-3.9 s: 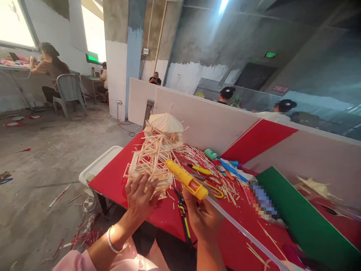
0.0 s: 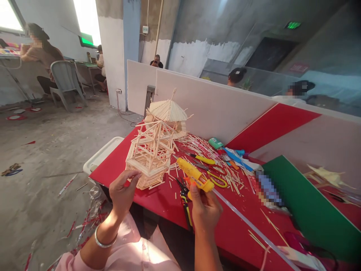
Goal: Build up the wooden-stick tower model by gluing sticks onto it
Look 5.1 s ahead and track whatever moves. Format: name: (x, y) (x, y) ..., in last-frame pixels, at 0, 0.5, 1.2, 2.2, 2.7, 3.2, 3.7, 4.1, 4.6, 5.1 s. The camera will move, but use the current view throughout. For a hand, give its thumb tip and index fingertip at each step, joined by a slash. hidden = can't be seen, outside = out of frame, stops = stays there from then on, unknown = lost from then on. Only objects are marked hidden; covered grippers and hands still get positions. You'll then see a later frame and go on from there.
yellow hot glue gun: (195, 175) (181, 165) (154, 144) (149, 180) (140, 189) (174, 182) (170, 183) (170, 182) (178, 194) (153, 204)
left hand: (138, 175)/(138, 174) (132, 174)/(134, 176) (130, 170)/(133, 168) (115, 172)/(119, 176) (105, 189)/(112, 197) (99, 184)/(99, 188) (119, 180)/(121, 181) (128, 177)/(131, 177) (86, 173)/(87, 176) (111, 175)/(119, 179)

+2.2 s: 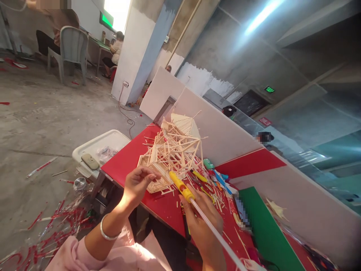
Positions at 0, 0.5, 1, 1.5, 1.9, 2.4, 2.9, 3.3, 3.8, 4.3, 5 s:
yellow hot glue gun: (182, 187) (170, 194) (202, 194) (195, 193) (194, 193) (195, 205) (177, 210) (177, 212) (190, 206) (188, 202) (200, 181)
left hand: (154, 174)/(152, 178) (153, 189)/(150, 197) (115, 178)/(111, 182) (143, 179)/(141, 181) (152, 179)/(153, 179) (111, 164)/(110, 167) (150, 175)/(149, 179) (148, 186)/(145, 176) (132, 184)/(129, 179) (143, 177)/(143, 176) (155, 172)/(158, 156)
right hand: (184, 197)/(186, 184) (176, 205)/(174, 194) (202, 203)/(203, 198) (195, 204)/(198, 195) (193, 202)/(198, 192) (194, 214)/(197, 208) (179, 220)/(182, 207) (180, 222)/(181, 209) (190, 217)/(193, 206) (189, 213)/(191, 202) (201, 192)/(199, 191)

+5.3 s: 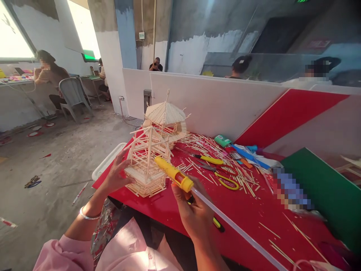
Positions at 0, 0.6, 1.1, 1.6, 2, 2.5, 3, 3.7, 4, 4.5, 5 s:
yellow hot glue gun: (174, 175) (191, 184) (169, 162) (167, 158) (158, 155) (170, 163) (170, 162) (171, 156) (162, 156) (161, 158) (183, 149)
left hand: (135, 179)/(135, 163) (150, 180)/(139, 171) (156, 184)/(147, 173) (154, 186)/(147, 175) (153, 186)/(147, 175) (153, 186)/(147, 175) (148, 186)/(143, 175) (145, 186)/(140, 167) (141, 184)/(139, 167) (141, 183)/(138, 168) (141, 185)/(138, 170)
right hand: (175, 188)/(175, 183) (187, 197)/(188, 190) (171, 173)/(171, 163) (169, 168)/(170, 154) (167, 166)/(163, 152) (175, 174)/(176, 170) (175, 172)/(174, 162) (173, 167)/(173, 153) (170, 164)/(166, 151) (171, 166)/(166, 153) (185, 157)/(184, 152)

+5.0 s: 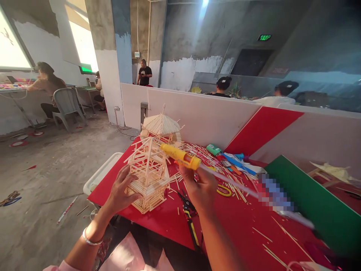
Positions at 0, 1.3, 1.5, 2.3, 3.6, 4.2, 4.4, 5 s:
yellow hot glue gun: (181, 157) (185, 178) (179, 179) (177, 178) (174, 187) (199, 194) (179, 198) (156, 197)
left hand: (141, 194)/(137, 178) (148, 195)/(140, 186) (152, 196)/(143, 188) (153, 196)/(145, 186) (152, 196)/(145, 186) (148, 196)/(144, 184) (146, 197)/(143, 185) (135, 197)/(137, 189)
right hand: (183, 164)/(182, 160) (187, 189)/(188, 183) (185, 190)/(186, 179) (182, 189)/(183, 176) (181, 199)/(181, 188) (195, 206)/(195, 198) (182, 207)/(182, 190) (162, 210)/(160, 194)

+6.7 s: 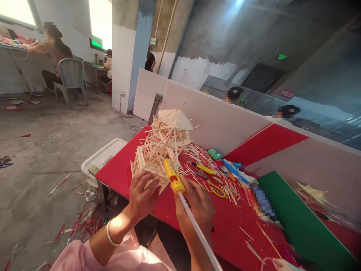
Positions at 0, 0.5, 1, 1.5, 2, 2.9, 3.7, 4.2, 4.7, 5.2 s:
yellow hot glue gun: (174, 177) (170, 173) (180, 181) (187, 183) (188, 176) (188, 181) (188, 181) (177, 185) (175, 184) (166, 176)
open-frame wooden-stick tower model: (158, 157) (159, 159) (160, 162) (166, 162) (164, 163) (163, 163) (159, 159) stops
left hand: (157, 185)/(160, 180) (148, 174)/(150, 161) (151, 176)/(154, 172) (160, 181)/(161, 173) (159, 182)/(161, 173) (158, 184)/(158, 171) (143, 176)/(143, 174) (146, 173)/(144, 159) (158, 181)/(151, 173) (156, 182)/(152, 173)
right hand: (180, 186)/(181, 173) (173, 183)/(174, 169) (182, 192)/(185, 178) (187, 195)/(192, 182) (192, 186)/(193, 179) (188, 193)/(190, 188) (190, 193)/(189, 189) (179, 195)/(181, 186) (177, 194)/(180, 183) (169, 182)/(171, 172)

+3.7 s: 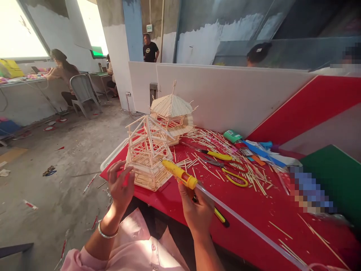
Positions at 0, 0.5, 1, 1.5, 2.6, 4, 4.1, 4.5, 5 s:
yellow hot glue gun: (180, 174) (167, 179) (165, 178) (156, 171) (178, 157) (189, 144) (186, 139) (184, 138) (184, 145)
left hand: (133, 172)/(134, 170) (138, 169)/(135, 155) (152, 176)/(144, 169) (150, 177)/(144, 169) (148, 176)/(143, 167) (143, 172)/(143, 169) (145, 174)/(143, 168) (146, 175)/(143, 168) unknown
right hand: (181, 186)/(182, 182) (169, 190)/(171, 180) (169, 189)/(170, 176) (159, 176)/(161, 166) (181, 167)/(184, 161) (186, 157)/(195, 153) (184, 151)/(192, 149) (181, 146)/(189, 145) (181, 154)/(189, 149)

